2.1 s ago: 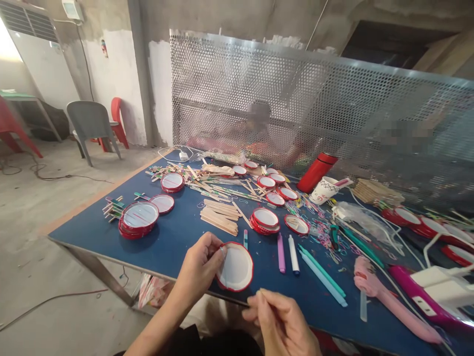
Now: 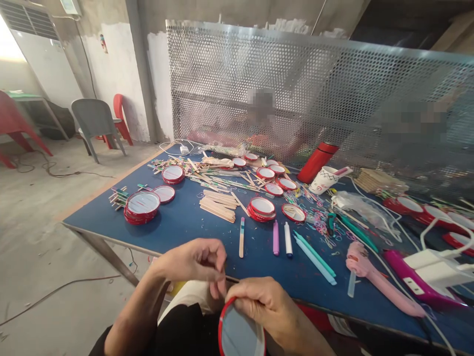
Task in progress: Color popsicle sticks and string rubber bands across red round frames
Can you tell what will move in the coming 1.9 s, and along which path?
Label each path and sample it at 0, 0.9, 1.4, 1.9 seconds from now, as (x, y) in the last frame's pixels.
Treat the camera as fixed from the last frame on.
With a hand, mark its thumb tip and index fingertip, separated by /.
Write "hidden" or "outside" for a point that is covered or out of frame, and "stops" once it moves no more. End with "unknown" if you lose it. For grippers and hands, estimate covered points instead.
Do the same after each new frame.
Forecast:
red round frame with white center: (241, 330) (223, 254) hidden hidden
left hand: (234, 274)/(219, 267) (228, 237)/(226, 250) unknown
right hand: (232, 288)/(224, 306) (307, 187)/(307, 190) (315, 188)/(322, 183) (298, 189)/(302, 187)

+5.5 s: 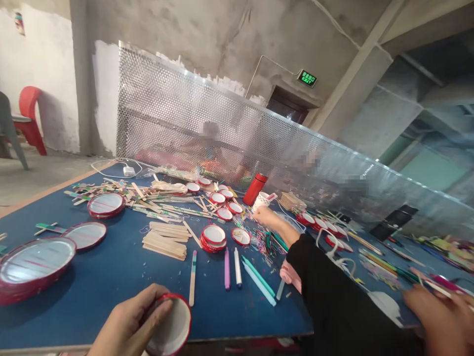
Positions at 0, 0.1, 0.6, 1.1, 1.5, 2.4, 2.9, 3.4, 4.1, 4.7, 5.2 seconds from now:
red round frame with white center: (168, 324) (165, 327) outside outside (163, 354) (167, 336) (161, 326) (164, 335) (161, 326) (157, 333) (154, 339)
pink rubber band: hidden (247, 213) (165, 304) (168, 317) (176, 316) (175, 340) (165, 324) hidden hidden hidden hidden
left hand: (173, 295)/(171, 314) (172, 297)/(170, 315) (165, 321)/(170, 313) (172, 331)/(161, 336) (171, 318)/(165, 325) (170, 306)/(164, 315) (170, 296)/(158, 309) (169, 313)/(170, 299) (165, 297)/(169, 308) unknown
right hand: (244, 215)/(247, 212) (242, 214)/(244, 213) (162, 310)/(171, 320) (173, 292)/(179, 309) (185, 317)/(185, 333) outside (193, 347)/outside (182, 312)/(175, 312) (243, 224)/(246, 220) unknown

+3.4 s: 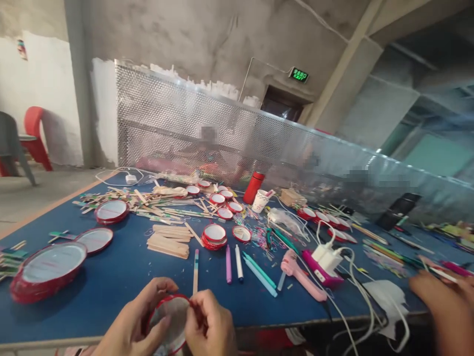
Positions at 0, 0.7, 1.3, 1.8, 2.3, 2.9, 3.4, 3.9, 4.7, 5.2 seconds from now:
red round frame with white center: (172, 324) (169, 316) (165, 322) (162, 328) (162, 338) (163, 349) (164, 336) (168, 327) (167, 329) (185, 312)
light blue rubber band: hidden hidden hidden (240, 231) (182, 291) (178, 303) (178, 313) (180, 323) (172, 327) hidden
left hand: (175, 302)/(175, 292) (171, 289)/(176, 302) unknown
right hand: (188, 305)/(182, 305) (244, 221)/(247, 218) unknown

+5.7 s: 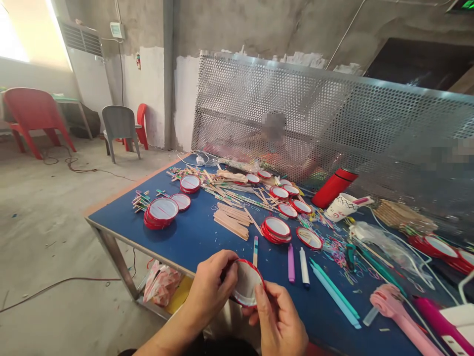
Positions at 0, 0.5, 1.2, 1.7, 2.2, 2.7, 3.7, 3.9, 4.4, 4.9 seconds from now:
red round frame with white center: (246, 284) (243, 290) (239, 293) (243, 293) (244, 292) (244, 292) (238, 291) (237, 292) (235, 295) (243, 288)
left hand: (232, 262)/(240, 267) (238, 280)/(233, 277) (233, 289)/(228, 283) (243, 306)/(232, 278) (239, 297)/(225, 280) (239, 290)/(228, 277) (233, 274)/(227, 277) (234, 274)/(234, 275) (231, 282)/(229, 278) (239, 265)/(234, 266)
right hand: (258, 283)/(252, 288) (258, 282)/(251, 283) (255, 281)/(247, 284) (255, 279)/(248, 285) (257, 279)/(250, 285) (258, 279)/(250, 284) (254, 284)/(244, 287) (254, 284)/(243, 288) (253, 285)/(242, 289) (258, 282)/(251, 287)

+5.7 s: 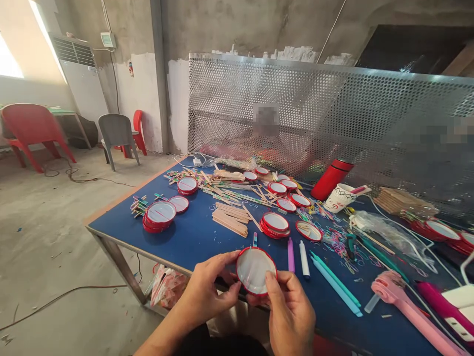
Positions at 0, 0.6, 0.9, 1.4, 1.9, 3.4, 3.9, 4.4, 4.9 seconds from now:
red round frame with white center: (256, 271) (256, 271) (255, 272) (255, 272) (251, 273) (235, 296) (238, 294) stops
left hand: (232, 282)/(245, 254) (231, 279)/(242, 252) (236, 288)/(246, 252) (232, 286)/(244, 252) (235, 284)/(241, 251) (233, 267)/(237, 280) (233, 270)/(238, 276) stops
right hand: (267, 269)/(266, 279) (267, 270)/(266, 280) (268, 269)/(265, 280) (267, 269)/(265, 281) (264, 272)/(261, 282) (246, 283)/(241, 293) (250, 284)/(245, 295) stops

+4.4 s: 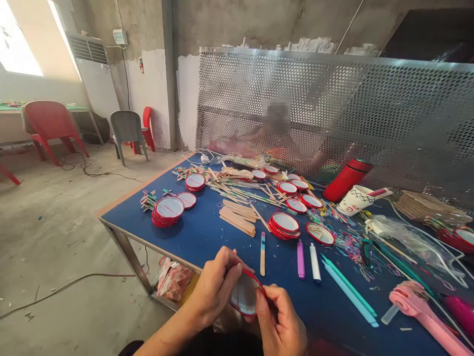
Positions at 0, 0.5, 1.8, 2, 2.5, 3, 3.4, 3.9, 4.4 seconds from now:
red round frame with white center: (246, 292) (246, 291) (246, 289) (245, 289) (245, 292) (246, 292) (246, 294) (261, 276) (258, 269)
left hand: (239, 263)/(243, 271) (241, 264)/(245, 272) (245, 267)/(242, 270) (246, 267)/(243, 269) (247, 271)/(248, 271) (250, 269)/(243, 273) (247, 268)/(243, 269) (251, 295)/(258, 260) (246, 280)/(254, 282)
right hand: (259, 287)/(252, 296) (259, 284)/(253, 295) (260, 284)/(252, 291) (260, 286)/(252, 295) (258, 290)/(249, 294) (259, 290)/(250, 294) (257, 285)/(252, 295) (274, 278)/(270, 283) (269, 276)/(268, 284)

